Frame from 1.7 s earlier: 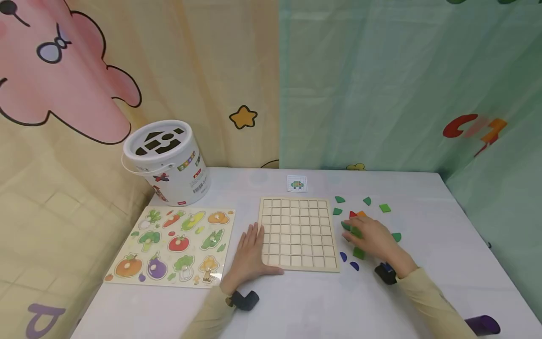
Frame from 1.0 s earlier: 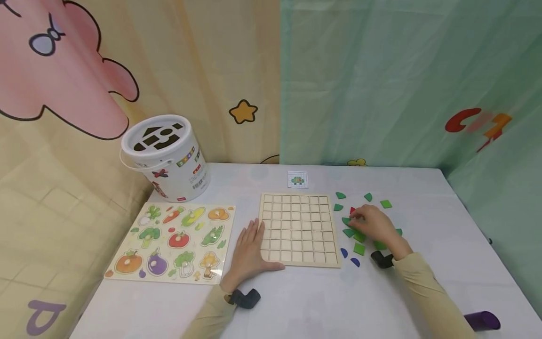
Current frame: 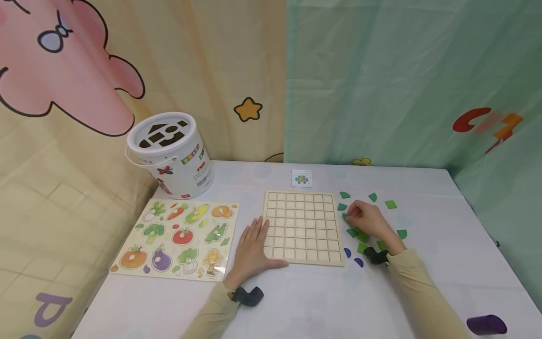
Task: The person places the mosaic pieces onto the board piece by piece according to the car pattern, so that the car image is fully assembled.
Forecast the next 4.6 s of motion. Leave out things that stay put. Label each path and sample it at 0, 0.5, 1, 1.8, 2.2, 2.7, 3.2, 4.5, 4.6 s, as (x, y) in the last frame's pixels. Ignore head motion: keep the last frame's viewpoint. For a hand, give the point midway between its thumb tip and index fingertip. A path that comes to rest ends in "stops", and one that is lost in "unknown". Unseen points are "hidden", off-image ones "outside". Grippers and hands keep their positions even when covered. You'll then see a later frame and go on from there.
dark green quarter-circle tile: (346, 218) (318, 214) (295, 212) (290, 212) stops
right hand: (347, 217) (317, 213) (295, 210) (289, 212) (289, 212) (294, 213) (330, 212) (362, 228) (362, 228)

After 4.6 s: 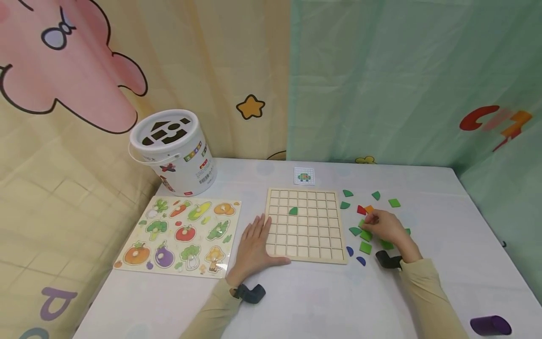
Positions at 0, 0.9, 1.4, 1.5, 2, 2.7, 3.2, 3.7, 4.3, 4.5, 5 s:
light green square tile: (363, 224) (364, 225) (354, 215) (346, 214) (316, 211) (302, 211) stops
right hand: (364, 227) (363, 226) (352, 216) (345, 214) (316, 212) (302, 210) (303, 211) (305, 211) (323, 216) (346, 206) (378, 197)

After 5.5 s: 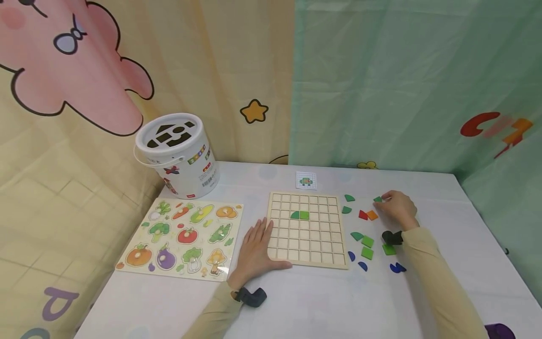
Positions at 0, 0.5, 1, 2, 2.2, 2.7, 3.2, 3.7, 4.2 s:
dark green quarter-circle tile: (378, 200) (376, 200) (376, 199) (327, 211) (319, 212) (314, 215) stops
right hand: (380, 204) (379, 202) (378, 201) (328, 210) (319, 213) (313, 214) (313, 215) (313, 217) (315, 220)

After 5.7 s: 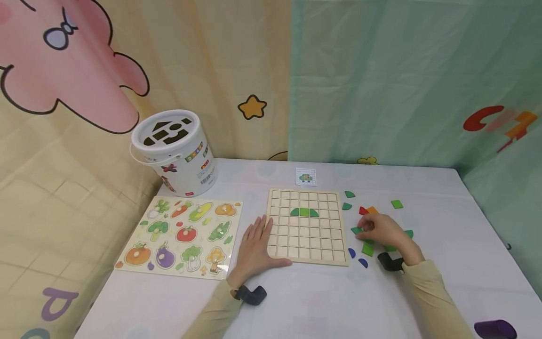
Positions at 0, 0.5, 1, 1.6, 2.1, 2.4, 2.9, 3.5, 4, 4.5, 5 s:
dark green quarter-circle tile: (357, 231) (355, 229) (348, 223) (308, 223) (287, 221) stops
right hand: (357, 234) (355, 233) (348, 225) (307, 223) (286, 220) (283, 220) (283, 219) (284, 221) (314, 219) (359, 233) (366, 241)

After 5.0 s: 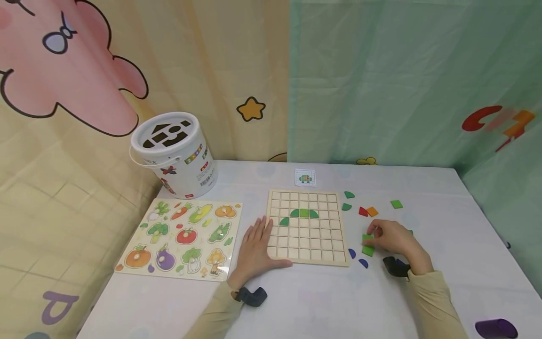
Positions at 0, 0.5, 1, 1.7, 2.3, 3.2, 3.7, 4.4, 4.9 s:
light green square tile: (368, 239) (364, 234) (364, 234) (358, 230) (316, 224) (294, 221) stops
right hand: (366, 242) (363, 238) (364, 238) (357, 232) (316, 226) (293, 221) (293, 219) (294, 221) (309, 219)

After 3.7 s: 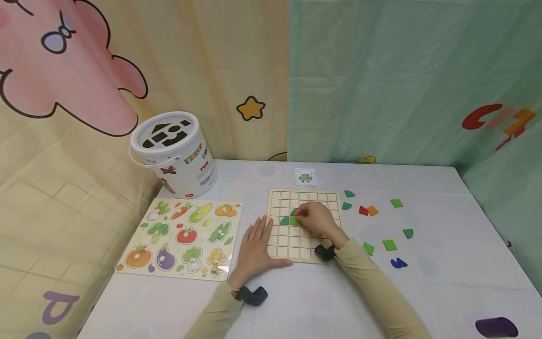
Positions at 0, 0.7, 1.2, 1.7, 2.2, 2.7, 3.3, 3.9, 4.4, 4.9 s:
orange square tile: (372, 210) (372, 210) (372, 210) (372, 210) (372, 210) (375, 215) (376, 220) (367, 219) (327, 217) (307, 218)
right hand: (293, 219) (295, 220) (309, 218) (352, 207) (369, 211) (375, 218) (376, 223) (364, 222) (327, 221) (306, 220)

